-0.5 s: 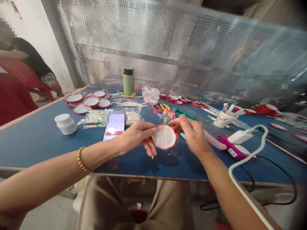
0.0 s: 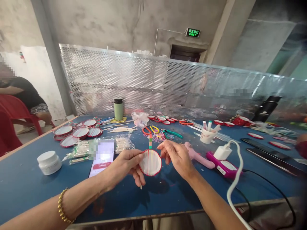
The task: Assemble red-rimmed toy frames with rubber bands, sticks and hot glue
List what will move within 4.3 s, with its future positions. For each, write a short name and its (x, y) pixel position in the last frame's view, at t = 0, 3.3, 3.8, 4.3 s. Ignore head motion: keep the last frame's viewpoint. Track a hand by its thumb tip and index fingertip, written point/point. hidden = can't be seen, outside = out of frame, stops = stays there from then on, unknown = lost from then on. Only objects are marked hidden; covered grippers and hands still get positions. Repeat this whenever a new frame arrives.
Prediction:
left hand: (147, 155)/(148, 165) (146, 124)/(142, 127) (166, 123)/(165, 120) (170, 118)/(169, 117)

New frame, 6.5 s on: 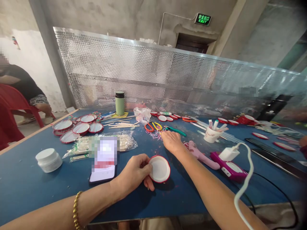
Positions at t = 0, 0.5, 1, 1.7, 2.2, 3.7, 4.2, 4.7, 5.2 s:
red-rimmed round frame: (159, 169) (160, 169) (159, 166) (154, 170) (152, 170) (147, 160) (143, 146) (143, 145) (154, 144)
pink rubber band: hidden hidden (160, 137) (151, 154) (152, 156) (150, 151) (138, 147) (140, 147) (150, 147)
left hand: (153, 167)/(153, 169) (153, 167)/(153, 169) (154, 163)/(153, 168) (156, 156)/(153, 155) (156, 156)/(151, 161) (143, 146)/(143, 152) (136, 137)/(135, 142) (135, 139)/(135, 139) (150, 143)/(150, 147)
right hand: (166, 138)/(163, 139) (167, 137)/(164, 139) (161, 135)/(161, 138) (153, 153)/(154, 158) (152, 153)/(155, 160) (157, 156)/(155, 162) (149, 160)/(145, 167) (146, 153)/(140, 159) (151, 147)/(149, 160)

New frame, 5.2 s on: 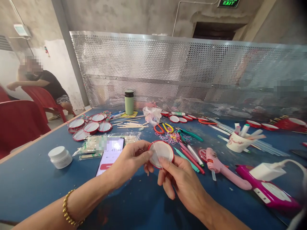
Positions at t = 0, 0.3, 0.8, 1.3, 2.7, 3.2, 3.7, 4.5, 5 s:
red-rimmed round frame: (161, 155) (161, 155) (163, 157) (163, 157) (152, 145) (153, 147) (152, 146) (160, 155) (166, 166)
pink rubber band: (157, 155) (158, 156) (160, 158) (160, 158) (148, 147) (148, 148) (147, 148) (155, 155) (161, 165)
left hand: (157, 151)/(157, 154) (155, 148)/(156, 148) (154, 153)/(153, 151) (156, 152)/(152, 149) (149, 144)/(144, 156) (153, 146)/(149, 144) (149, 146)/(149, 142) (153, 153)/(155, 145) (159, 156)/(163, 163)
right hand: (159, 155)/(155, 170) (160, 157)/(157, 175) (162, 157)/(159, 177) (163, 157)/(162, 178) (157, 168)/(152, 156) (159, 168)/(151, 152) (155, 171)/(149, 158) (160, 165)/(156, 160) (166, 154)/(162, 154)

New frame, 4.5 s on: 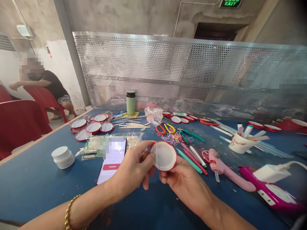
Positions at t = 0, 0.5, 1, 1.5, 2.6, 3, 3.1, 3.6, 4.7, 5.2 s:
red-rimmed round frame: (163, 156) (170, 167) (167, 169) (161, 171) (159, 176) (160, 176) (160, 178) (160, 178) (158, 185) (155, 181)
pink rubber band: (158, 156) (165, 166) (163, 169) (157, 171) (155, 176) (156, 176) (156, 178) (156, 178) hidden hidden
yellow rubber band: hidden hidden hidden hidden hidden hidden hidden (174, 136) (162, 161) (159, 162)
left hand: (157, 153)/(157, 146) (163, 156)/(166, 163) (163, 164)/(163, 167) (159, 168)/(154, 172) (156, 172)/(158, 171) (155, 172)/(158, 171) (155, 172)/(158, 172) (154, 172)/(158, 172) (166, 166)/(161, 170) (157, 165)/(159, 168)
right hand: (163, 165)/(159, 160) (169, 155)/(165, 155) (166, 156)/(162, 156) (175, 141)/(171, 145) (177, 135)/(176, 134) (178, 138)/(177, 135) (180, 137)/(179, 136) (178, 135)/(177, 137) (165, 163)/(162, 156) (165, 163)/(164, 169)

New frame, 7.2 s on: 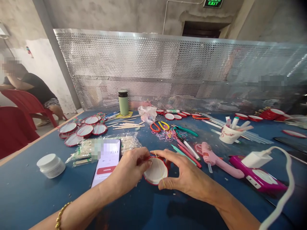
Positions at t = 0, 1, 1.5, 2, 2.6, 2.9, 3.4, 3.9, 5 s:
red-rimmed round frame: (155, 171) (145, 145) (149, 149) (152, 156) (151, 152) (152, 156) (158, 168) (159, 178) (156, 172)
yellow rubber band: (156, 156) (143, 151) (144, 149) (148, 155) (149, 156) (149, 156) (155, 168) (156, 178) (153, 172)
left hand: (149, 162)/(150, 166) (141, 142)/(137, 147) (144, 145)/(141, 150) (149, 149)/(144, 155) (148, 147)/(143, 153) (149, 149)/(144, 155) (155, 159)/(150, 165) (155, 173)/(153, 177) (148, 166)/(154, 161)
right hand: (156, 185)/(151, 152) (152, 162)/(144, 158) (154, 163)/(148, 157) (158, 168)/(150, 154) (158, 173)/(149, 161) (157, 170)/(148, 157) (167, 154)/(161, 150) (159, 161)/(152, 163) (180, 126)/(176, 127)

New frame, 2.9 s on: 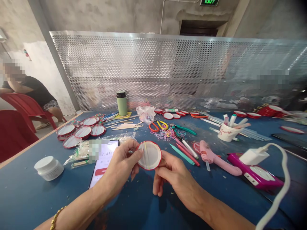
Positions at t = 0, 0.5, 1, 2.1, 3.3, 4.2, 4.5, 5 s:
red-rimmed round frame: (149, 155) (155, 167) (156, 177) (154, 172) (158, 186) (157, 190) (157, 183) (157, 186)
yellow rubber band: (146, 155) (152, 167) (154, 178) (151, 171) hidden hidden hidden hidden
left hand: (146, 149)/(141, 155) (152, 159)/(147, 165) (153, 172)/(151, 177) (146, 166)/(151, 160) (149, 169)/(154, 174) (147, 171)/(154, 178) (144, 168)/(153, 173) (144, 169)/(154, 175)
right hand: (153, 169)/(145, 157) (163, 153)/(158, 149) (156, 160)/(149, 162) (177, 125)/(174, 126) (159, 175)/(161, 190) (158, 182)/(163, 194) (171, 165)/(165, 169) (166, 171)/(167, 182)

